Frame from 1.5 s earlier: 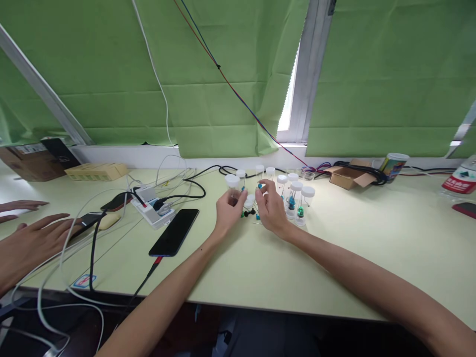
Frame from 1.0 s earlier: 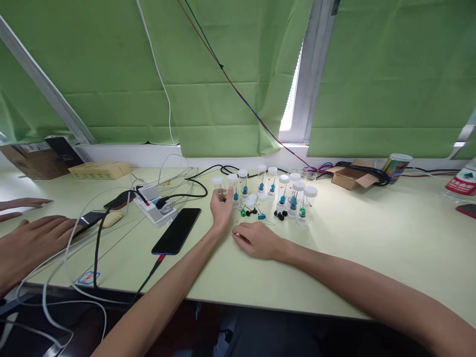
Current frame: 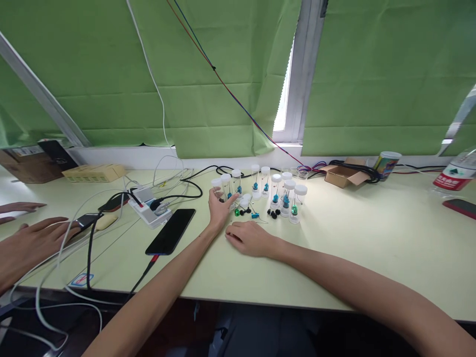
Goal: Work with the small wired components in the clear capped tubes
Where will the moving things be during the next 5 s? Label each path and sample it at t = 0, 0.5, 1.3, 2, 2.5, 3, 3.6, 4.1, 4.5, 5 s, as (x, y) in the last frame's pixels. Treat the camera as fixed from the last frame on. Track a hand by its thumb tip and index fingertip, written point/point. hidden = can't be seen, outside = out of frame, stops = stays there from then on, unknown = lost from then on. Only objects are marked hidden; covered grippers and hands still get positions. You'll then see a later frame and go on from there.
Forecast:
left hand: (237, 194)/(221, 189) (235, 194)/(215, 186) (189, 222)/(184, 219) (178, 223)/(175, 218) (172, 221)/(176, 214) (179, 232)/(167, 221) (184, 234)/(173, 222) (233, 208)/(234, 209) (251, 203)/(247, 211) (247, 205)/(247, 210)
right hand: (229, 236)/(232, 241) (229, 236)/(233, 240) (230, 236)/(232, 240) (230, 235)/(232, 239) (231, 235)/(232, 240) (231, 235)/(233, 240) (231, 236)/(232, 240) (232, 237)/(234, 243) (239, 236)/(243, 243) (252, 215)/(254, 224)

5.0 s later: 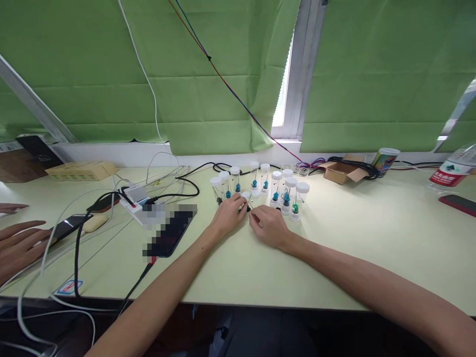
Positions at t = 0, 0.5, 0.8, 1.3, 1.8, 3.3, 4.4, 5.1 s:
green wired component: (239, 211) (241, 211) (240, 211) hidden hidden (241, 201) (242, 198) (239, 197)
left hand: (246, 204)/(246, 208) (246, 211)/(247, 210) (246, 212)/(245, 211) (247, 210)/(244, 212) (251, 208)/(245, 212) (250, 201)/(246, 205) (246, 200)/(247, 197) (243, 199)/(246, 195)
right hand: (252, 214)/(254, 223) (255, 214)/(249, 211) (256, 215)/(250, 212) (257, 214)/(249, 212) (256, 214)/(250, 210) (254, 214)/(248, 200) (253, 213)/(246, 212) (256, 213)/(250, 211)

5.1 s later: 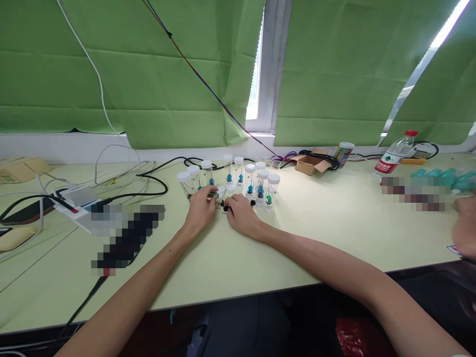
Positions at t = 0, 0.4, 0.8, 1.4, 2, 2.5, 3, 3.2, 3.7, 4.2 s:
green wired component: (212, 194) (214, 202) (214, 204) (211, 194) (216, 196) (217, 196) (219, 195) (217, 192) (216, 195) (218, 196)
left hand: (216, 196)/(219, 193) (217, 202)/(219, 203) (217, 203)/(218, 206) (217, 192)/(217, 194) (224, 194)/(224, 195) (224, 194)/(225, 196) (226, 195)/(226, 194) (225, 192)/(224, 191) (222, 195)/(222, 193) (223, 196)/(225, 195)
right hand: (231, 210)/(224, 208) (231, 210)/(224, 208) (230, 210)/(223, 209) (230, 205)/(224, 183) (232, 201)/(229, 179) (234, 193)/(230, 189) (235, 192)/(230, 196) stops

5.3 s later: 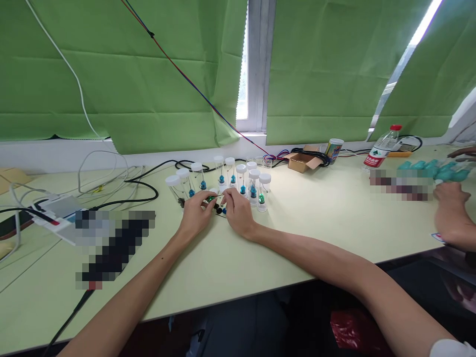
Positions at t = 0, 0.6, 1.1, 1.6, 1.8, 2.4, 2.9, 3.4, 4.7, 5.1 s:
right hand: (228, 194)/(223, 199) (227, 194)/(222, 196) (225, 196)/(218, 192) (230, 193)/(223, 187) (226, 196)/(220, 195) (221, 208)/(217, 203) (212, 208)/(216, 193) (210, 211)/(210, 198) (220, 205)/(220, 196) (233, 208)/(222, 205)

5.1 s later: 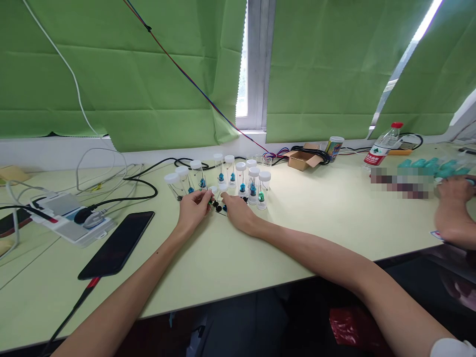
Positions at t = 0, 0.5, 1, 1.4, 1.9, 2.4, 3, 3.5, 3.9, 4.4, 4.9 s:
left hand: (213, 192)/(214, 198) (213, 192)/(214, 199) (213, 192)/(214, 200) (215, 192)/(215, 201) (215, 193)/(216, 201) (214, 193)/(215, 201) (214, 193)/(216, 201) (212, 192)/(215, 200) (214, 193)/(215, 200) (215, 191)/(216, 200) (222, 195)/(223, 206)
right hand: (233, 206)/(222, 203) (235, 206)/(224, 207) (234, 207)/(224, 207) (232, 205)/(223, 208) (231, 204)/(224, 207) (231, 200)/(222, 203) (229, 201)/(225, 202) (231, 206)/(227, 206) (232, 207)/(228, 207) (222, 199)/(223, 203) (223, 194)/(224, 201)

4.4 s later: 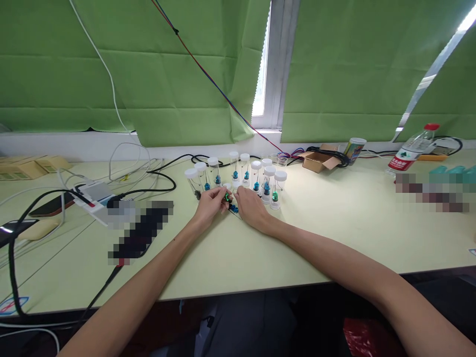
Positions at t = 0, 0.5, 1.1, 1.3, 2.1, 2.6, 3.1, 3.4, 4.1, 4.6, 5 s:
green wired component: (228, 197) (233, 201) (235, 205) (234, 205) (235, 204) stops
left hand: (230, 187)/(231, 196) (237, 191)/(237, 201) (238, 194)/(237, 205) (238, 194)/(237, 205) (238, 193)/(235, 202) stops

